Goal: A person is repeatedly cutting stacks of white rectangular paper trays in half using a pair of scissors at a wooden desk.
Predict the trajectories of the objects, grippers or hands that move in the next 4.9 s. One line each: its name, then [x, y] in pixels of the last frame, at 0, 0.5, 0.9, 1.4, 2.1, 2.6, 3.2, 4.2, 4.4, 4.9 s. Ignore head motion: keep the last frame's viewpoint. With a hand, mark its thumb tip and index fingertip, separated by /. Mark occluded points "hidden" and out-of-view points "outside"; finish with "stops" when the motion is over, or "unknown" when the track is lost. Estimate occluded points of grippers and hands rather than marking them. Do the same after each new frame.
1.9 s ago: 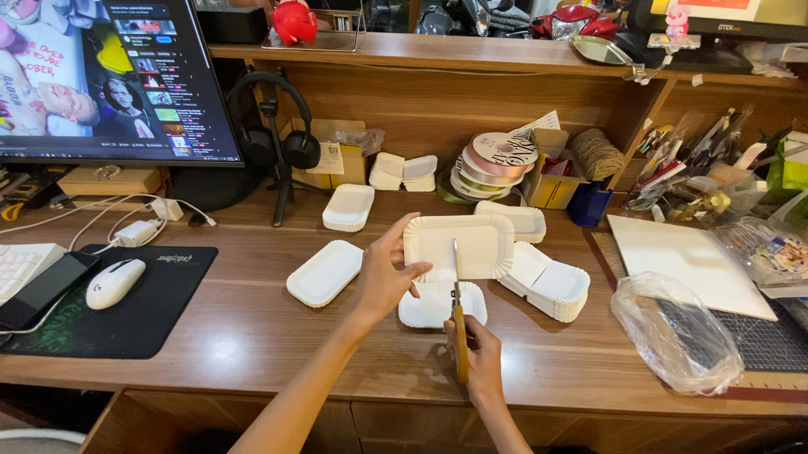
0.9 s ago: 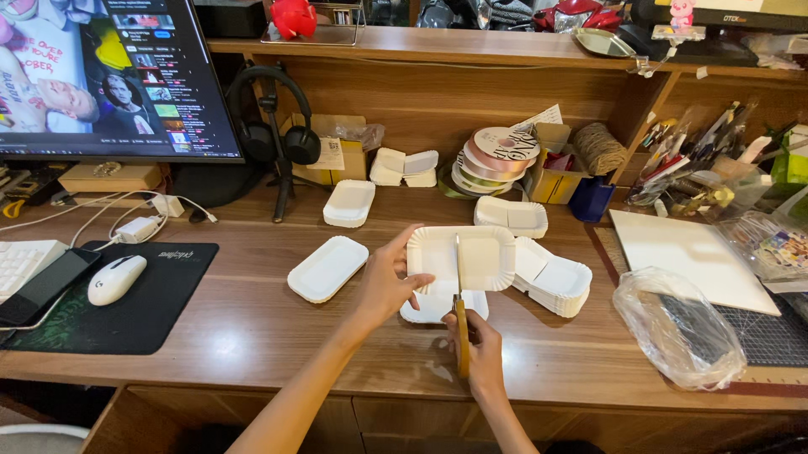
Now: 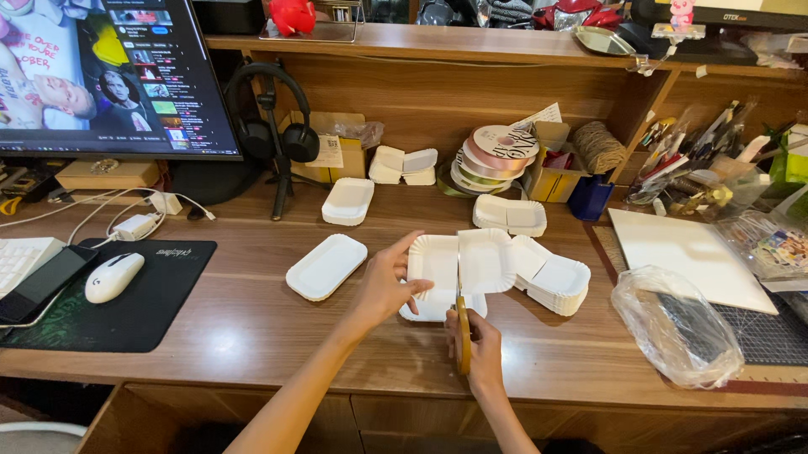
yellow-handled scissors: [461, 309] [480, 310] [557, 300] [539, 310] [570, 320] [485, 294] stops
white paper tray, later a half: [434, 264] [420, 294] [426, 304] [425, 303] [415, 291] stops
white paper tray half: [486, 260] [515, 315] [515, 315] [511, 315] [522, 301] [456, 296] stops
left hand: [431, 286]/[425, 232] [418, 288]/[394, 251] [429, 320]/[402, 273] [439, 335]/[424, 291] [411, 305]/[420, 303] [435, 311]/[408, 267] [422, 319]/[401, 267] [441, 325]/[408, 270] [441, 324]/[409, 270] [412, 310]/[386, 268]
right hand: [450, 314]/[442, 319] [465, 312]/[464, 312] [549, 308]/[558, 312] [539, 325]/[558, 313] [550, 307]/[558, 314] [490, 314]/[496, 300] stops

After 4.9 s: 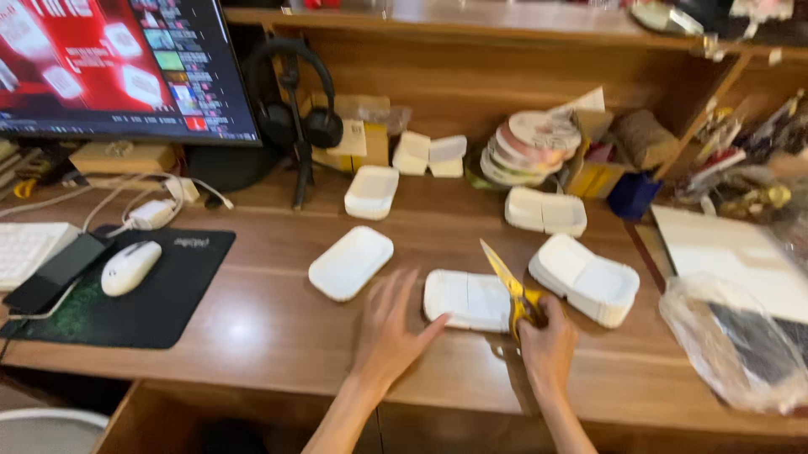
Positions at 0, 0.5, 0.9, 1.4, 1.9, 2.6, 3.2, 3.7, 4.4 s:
left hand: [445, 318]/[416, 271] [176, 269]/[144, 249] [165, 267]/[146, 254] [151, 268]/[141, 250] [148, 269]/[133, 250] stops

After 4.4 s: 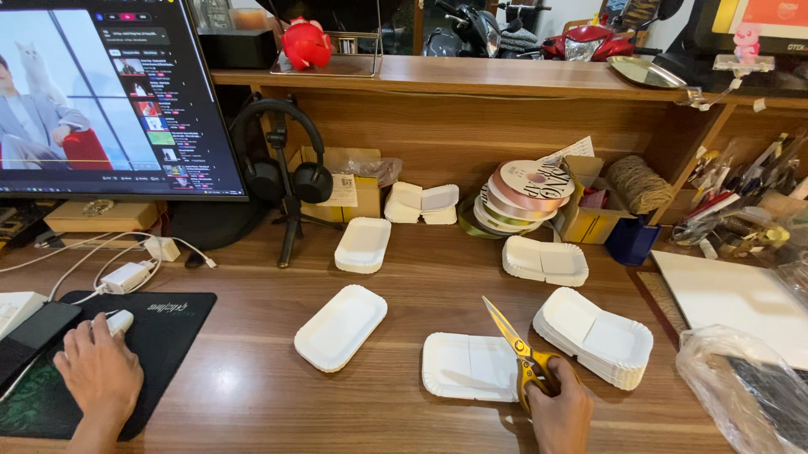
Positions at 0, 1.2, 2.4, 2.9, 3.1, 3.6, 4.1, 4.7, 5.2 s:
left hand: [119, 336]/[104, 317] [119, 332]/[104, 316] [146, 342]/[127, 317] [289, 355]/[281, 330] [322, 341]/[335, 317] [351, 342]/[306, 319] [353, 341]/[309, 316] [350, 336]/[310, 314] [345, 335]/[307, 312]

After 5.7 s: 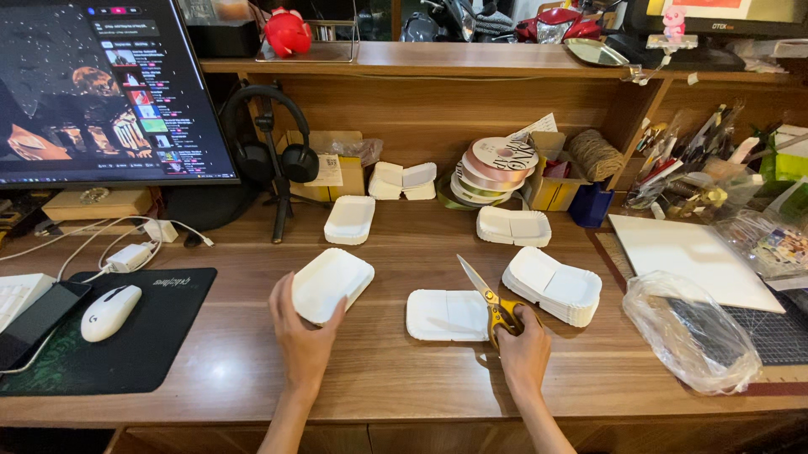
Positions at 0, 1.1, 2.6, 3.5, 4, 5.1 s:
yellow-handled scissors: [494, 304] [497, 304] [460, 320] stops
white paper tray, later a half: [327, 285] [286, 291] [434, 221] [431, 213] [449, 248] [459, 253]
left hand: [342, 302]/[291, 272] [272, 313]/[241, 302] [409, 231]/[394, 210] [409, 225]/[400, 208] [425, 247]/[420, 228] [433, 250]/[433, 232]
right hand: [501, 328]/[510, 314] [504, 330]/[513, 315] [448, 331]/[440, 334] [449, 334]/[438, 327] [453, 330]/[439, 325] [456, 330]/[439, 323]

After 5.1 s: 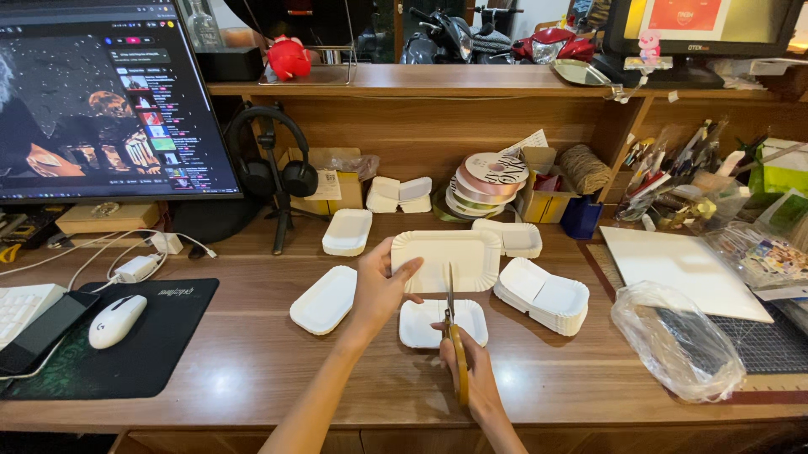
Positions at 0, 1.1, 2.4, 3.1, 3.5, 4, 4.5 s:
white paper tray, later a half: [446, 261] [451, 261] [452, 256] [451, 270] [450, 269] [455, 278] [452, 284]
left hand: [421, 258]/[421, 241] [427, 260]/[426, 253] [435, 274]/[427, 245] [435, 286]/[427, 258] [435, 288]/[428, 259] [438, 300]/[431, 260] [438, 305]/[432, 267]
right hand: [444, 335]/[429, 329] [444, 335]/[432, 340] [446, 335]/[446, 359] [446, 337]/[439, 353] [445, 336]/[445, 361] [448, 337]/[445, 356] [447, 335]/[441, 353]

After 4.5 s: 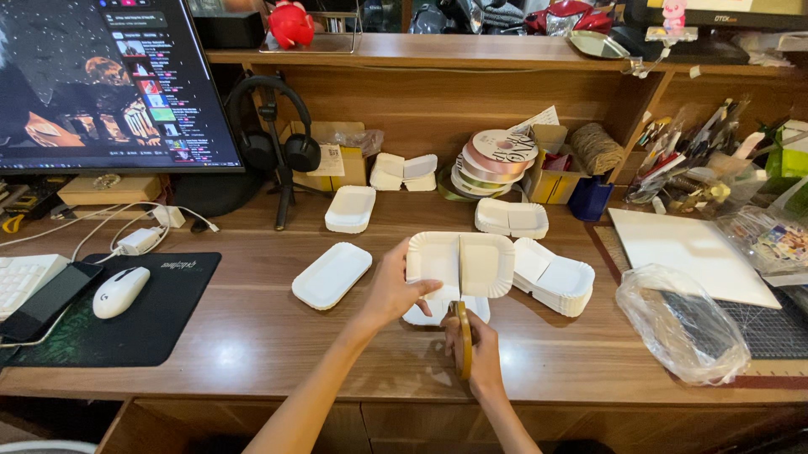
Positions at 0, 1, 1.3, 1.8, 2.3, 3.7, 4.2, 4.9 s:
yellow-handled scissors: [461, 310] [450, 309] [484, 322] [491, 297] [504, 284] [491, 287] stops
white paper tray, later a half: [457, 264] [415, 262] [427, 297] [423, 301] [429, 302] [421, 301] stops
white paper tray half: [487, 265] [473, 301] [473, 301] [465, 303] [474, 301] [466, 304] stops
left hand: [441, 284]/[436, 246] [425, 276]/[408, 250] [427, 283]/[398, 258] [429, 312]/[408, 281] [421, 308]/[399, 280] [446, 323]/[405, 284] [450, 332]/[404, 283] [450, 328]/[403, 281]
right hand: [450, 314]/[443, 332] [442, 318]/[442, 343] [471, 319]/[472, 322] [488, 313]/[495, 302] [488, 297]/[498, 290] [496, 308]/[501, 296] stops

